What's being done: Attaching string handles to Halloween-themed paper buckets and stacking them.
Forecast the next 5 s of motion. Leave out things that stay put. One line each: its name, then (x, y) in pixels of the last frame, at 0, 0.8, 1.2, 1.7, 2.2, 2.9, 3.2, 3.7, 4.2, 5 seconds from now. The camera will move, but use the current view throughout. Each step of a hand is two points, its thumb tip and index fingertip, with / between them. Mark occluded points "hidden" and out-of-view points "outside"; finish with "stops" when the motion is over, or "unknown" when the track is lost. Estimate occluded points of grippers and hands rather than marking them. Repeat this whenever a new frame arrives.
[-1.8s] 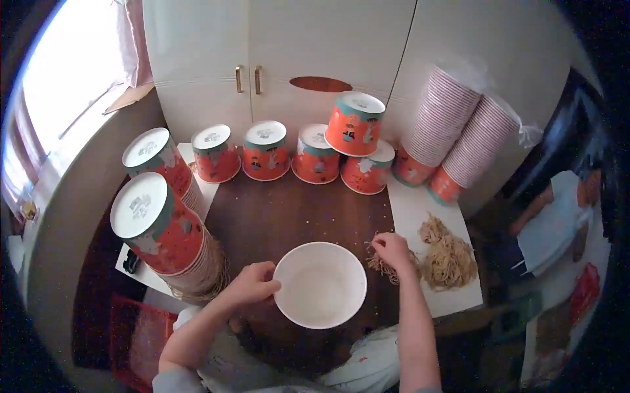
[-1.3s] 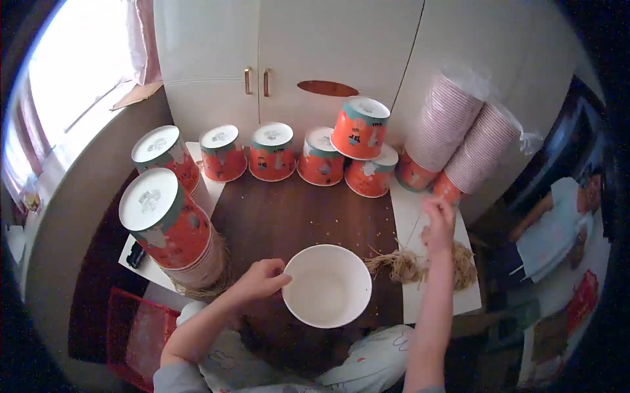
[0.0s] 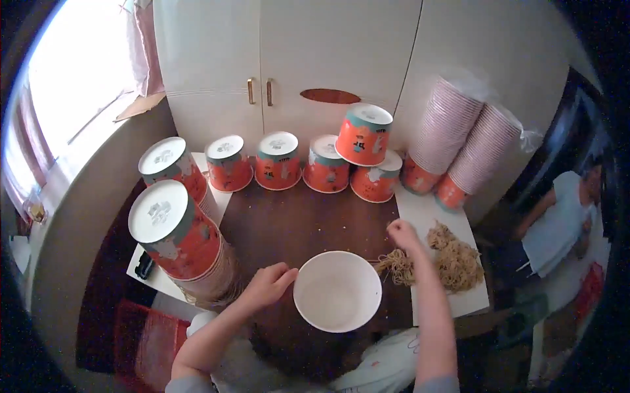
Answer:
orange Halloween paper bucket: (337, 291) (337, 291) (337, 291) (337, 291) (337, 291) (337, 291) (337, 291) (328, 287) stops
piece of twine: (386, 236) (399, 234) (379, 262) (357, 289) (356, 292) (355, 292) (357, 292) (324, 275) (325, 278) (317, 275)
small bundle of twine: (396, 266) (373, 250) (374, 259) (375, 270) (375, 270) (375, 270) (375, 270) (375, 270) (383, 269) (392, 258)
left hand: (294, 274)/(288, 280) (293, 268)/(288, 272) (287, 271)/(287, 272) (286, 283)/(292, 282) (284, 285)/(290, 282) (289, 291)/(289, 286) (289, 290)/(291, 284) (272, 278)/(272, 280) (266, 268)/(266, 272) (261, 260)/(262, 260)
right hand: (381, 233)/(383, 233) (394, 208)/(394, 201) (377, 216)/(379, 207) (307, 291)/(307, 284) (304, 291)/(305, 284) (301, 291)/(302, 284) (300, 291)/(302, 283) (388, 252)/(394, 242) (392, 260)/(392, 256) (324, 288)/(324, 284)

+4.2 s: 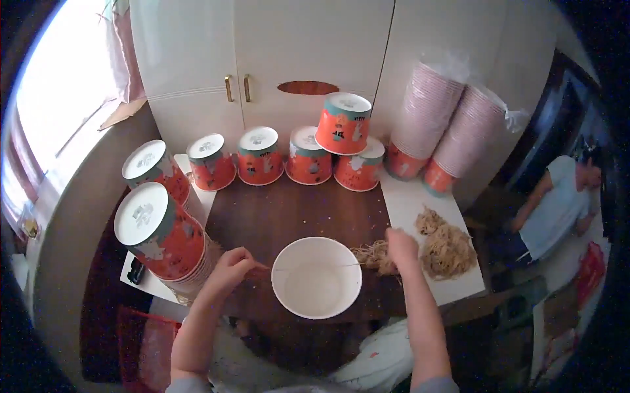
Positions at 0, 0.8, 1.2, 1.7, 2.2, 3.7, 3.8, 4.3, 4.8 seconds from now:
piece of twine: (315, 267) (304, 265) (301, 262) (286, 255) (288, 261) (281, 277) (281, 277) (284, 274) (284, 271)
small bundle of twine: (375, 256) (382, 245) stops
left hand: (255, 260)/(255, 264) (248, 252)/(248, 252) (272, 251)/(275, 253) (278, 257)/(282, 253) (288, 270)/(289, 269) (277, 263)/(274, 261) (278, 265)/(274, 261) (278, 281)/(278, 274) (276, 276)/(279, 267)
right hand: (384, 247)/(384, 243) (313, 278)/(314, 274) (297, 276)/(295, 258) (292, 264)/(286, 253) (292, 263)/(284, 249) (288, 272)/(290, 267) (289, 272)/(290, 266) (288, 270)/(293, 258) (288, 270)/(293, 258)

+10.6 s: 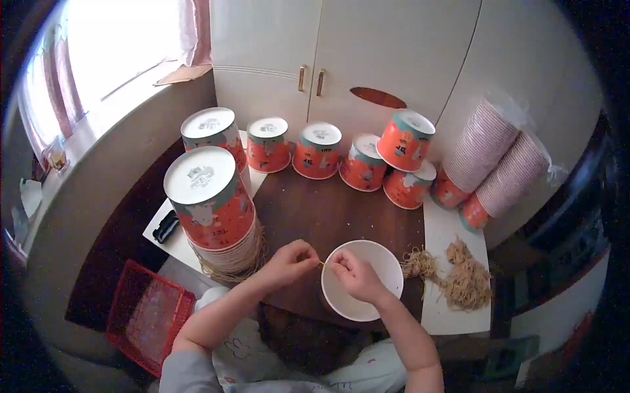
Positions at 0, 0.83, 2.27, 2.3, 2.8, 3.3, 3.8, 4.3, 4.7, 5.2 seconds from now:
orange Halloween paper bucket: (362, 280) (358, 284) (362, 285) (362, 285) (359, 279) (356, 270) (351, 259) stops
piece of twine: (326, 263) (353, 264) (390, 267) (391, 267) (436, 269) (406, 249) (368, 246) (356, 255) (342, 266) (351, 258)
left hand: (316, 261)/(314, 259) (328, 277)/(328, 269) (321, 289)/(326, 281) (321, 288)/(326, 281) (313, 255)/(315, 250) (319, 302)/(329, 298) (348, 290)/(350, 281) (328, 282)/(326, 277) (324, 284)/(324, 279) (319, 277)/(315, 273)
right hand: (332, 266)/(333, 265) (362, 264)/(362, 256) (417, 261)/(416, 258) (418, 262)/(417, 258) (503, 265)/(499, 261) (434, 242)/(434, 231) (385, 241)/(385, 235) (363, 262)/(361, 252) (333, 280)/(334, 269) (338, 280)/(339, 275)

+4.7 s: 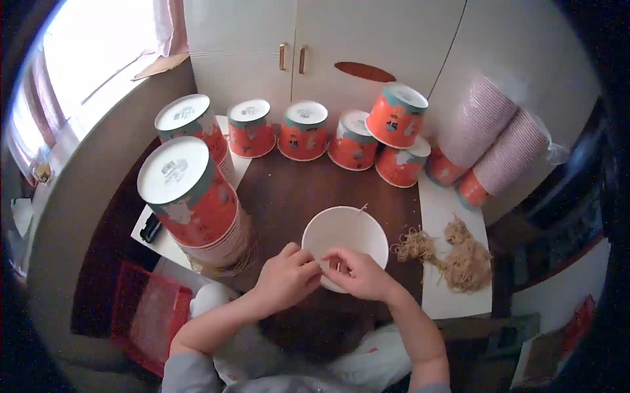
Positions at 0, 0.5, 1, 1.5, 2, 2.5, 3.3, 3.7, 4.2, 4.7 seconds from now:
orange Halloween paper bucket: (345, 249) (346, 247) (357, 253) (357, 253) (359, 254) (359, 255) (362, 255) (367, 261) stops
piece of twine: (336, 253) (345, 244) (355, 252) (353, 267) (363, 265) (363, 266) (359, 263) (363, 261) stops
left hand: (317, 275)/(317, 269) (311, 267)/(307, 263) (318, 265)/(309, 271) (312, 270)/(305, 268) (312, 274)/(306, 271) (313, 275)/(306, 273) (319, 269)/(310, 268) (326, 265)/(318, 270) (330, 285)/(327, 275) (315, 284)/(313, 282)
right hand: (327, 270)/(327, 258) (332, 269)/(333, 263) (331, 277)/(334, 275) (323, 279)/(328, 275) (319, 278)/(326, 273) (320, 279)/(324, 271) (321, 278)/(327, 272) (333, 280)/(334, 276) (339, 278)/(339, 275) (344, 282)/(341, 274)

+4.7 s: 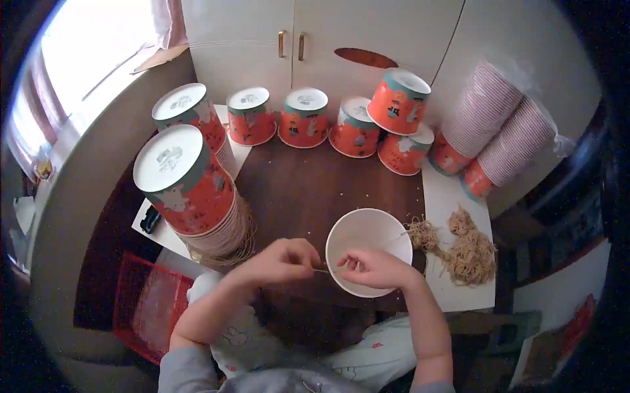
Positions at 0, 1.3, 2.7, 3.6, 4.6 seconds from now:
piece of twine: (366, 253) (349, 258) (339, 263) stops
left hand: (312, 275)/(309, 273) (332, 263)/(333, 268) (320, 262)/(316, 258) (319, 266)/(322, 258) (324, 269)/(324, 259)
right hand: (341, 273)/(339, 265) (347, 262)/(349, 256) (333, 266)/(341, 258) stops

